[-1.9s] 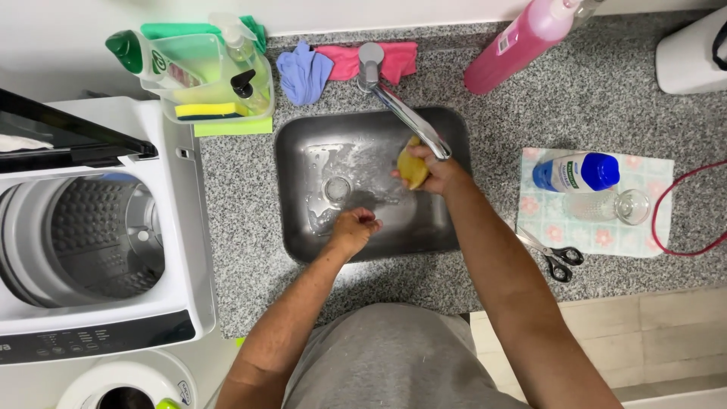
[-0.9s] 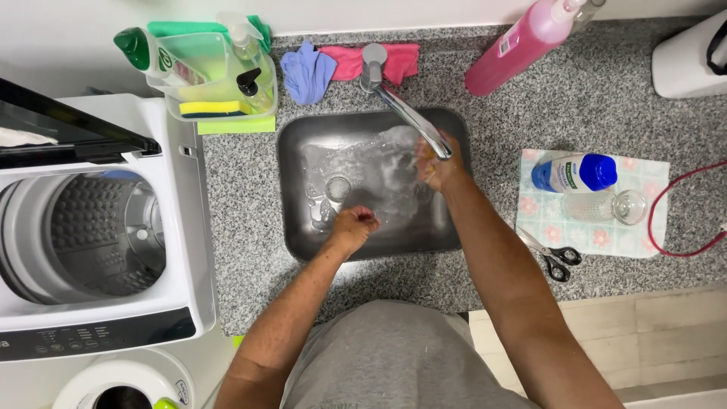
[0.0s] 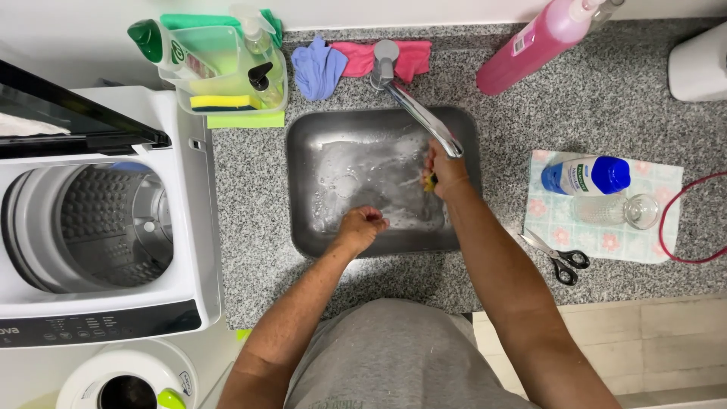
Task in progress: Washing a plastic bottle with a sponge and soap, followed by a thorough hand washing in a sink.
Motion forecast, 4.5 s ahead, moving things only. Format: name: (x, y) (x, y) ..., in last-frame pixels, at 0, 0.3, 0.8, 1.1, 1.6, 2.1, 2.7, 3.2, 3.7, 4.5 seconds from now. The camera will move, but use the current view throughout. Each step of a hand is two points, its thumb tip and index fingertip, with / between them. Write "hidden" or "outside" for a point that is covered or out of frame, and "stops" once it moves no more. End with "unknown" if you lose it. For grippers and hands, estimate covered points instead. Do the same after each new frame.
yellow and blue sponge: (431, 180) (428, 165) (441, 183) (436, 176) (429, 162) (438, 166) (432, 174) (428, 197) hidden hidden
left hand: (389, 225)/(384, 220) (407, 196)/(402, 193) (450, 138)/(446, 140) (449, 154)/(432, 145) (396, 197)/(388, 191) (365, 219)/(359, 209) (358, 228)/(354, 222) (358, 228)/(354, 223) stops
right hand: (431, 140)/(430, 156) (425, 148)/(421, 138) (449, 158)/(448, 142) (450, 144)/(447, 136) (429, 138)/(430, 133) (447, 124)/(439, 134) (440, 130)/(437, 148) (427, 154)/(428, 171) (423, 173)/(425, 193) (464, 140)/(476, 131)

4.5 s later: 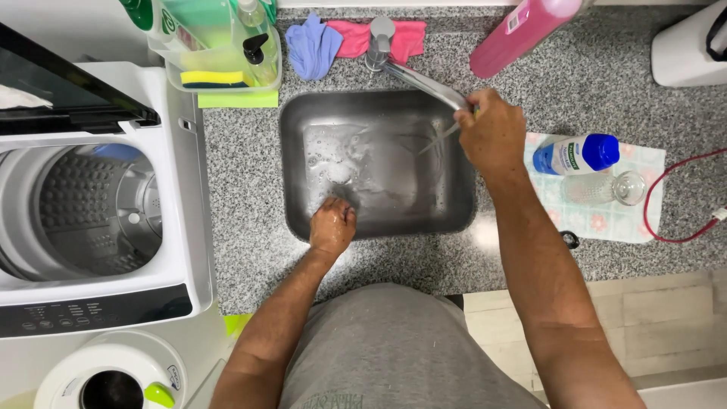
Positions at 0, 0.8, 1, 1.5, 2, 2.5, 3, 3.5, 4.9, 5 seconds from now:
yellow and blue sponge: hidden hidden (438, 141) (255, 88) (202, 16) (219, 36) stops
left hand: (351, 211)/(348, 211) (354, 212)/(350, 213) (361, 202)/(356, 201) (263, 97)/(253, 89) (215, 25)/outside (301, 141)/(290, 127) (383, 170)/(374, 165) (439, 121)/(440, 133) (418, 213)/(424, 210) (421, 206)/(425, 205)
right hand: (459, 115)/(470, 106) (450, 124)/(467, 112) (407, 139)/(431, 115) (371, 152)/(374, 122) (393, 183)/(393, 172) (432, 119)/(420, 127) (429, 117)/(423, 124) (458, 134)/(448, 137) (411, 219)/(410, 223) (415, 218)/(414, 223)

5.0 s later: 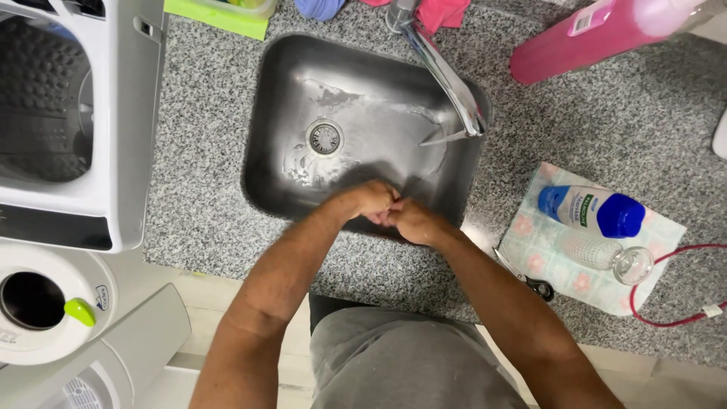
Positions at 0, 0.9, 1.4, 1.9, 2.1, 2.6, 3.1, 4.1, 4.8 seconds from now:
left hand: (394, 208)/(400, 207) (413, 116)/(438, 116) (403, 122)/(425, 122) (346, 75)/(360, 72) (379, 113)/(391, 112) (415, 111)/(433, 113) (404, 125)/(425, 119) (335, 158)/(319, 145) (346, 176)/(332, 158)
right hand: (383, 219)/(381, 224) (437, 128)/(435, 125) (423, 128)/(421, 124) (371, 91)/(371, 87) (392, 125)/(392, 120) (420, 130)/(422, 122) (412, 137)/(415, 127) (342, 136)/(354, 102) (357, 91)/(389, 21)

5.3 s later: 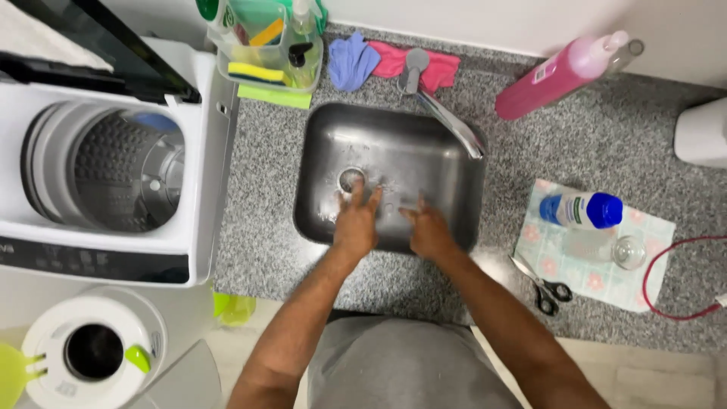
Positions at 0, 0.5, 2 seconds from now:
left hand: (367, 229)/(373, 201) (370, 223)/(371, 225) (375, 229)/(387, 217)
right hand: (411, 238)/(397, 210) (417, 220)/(420, 227) (444, 241)/(440, 230)

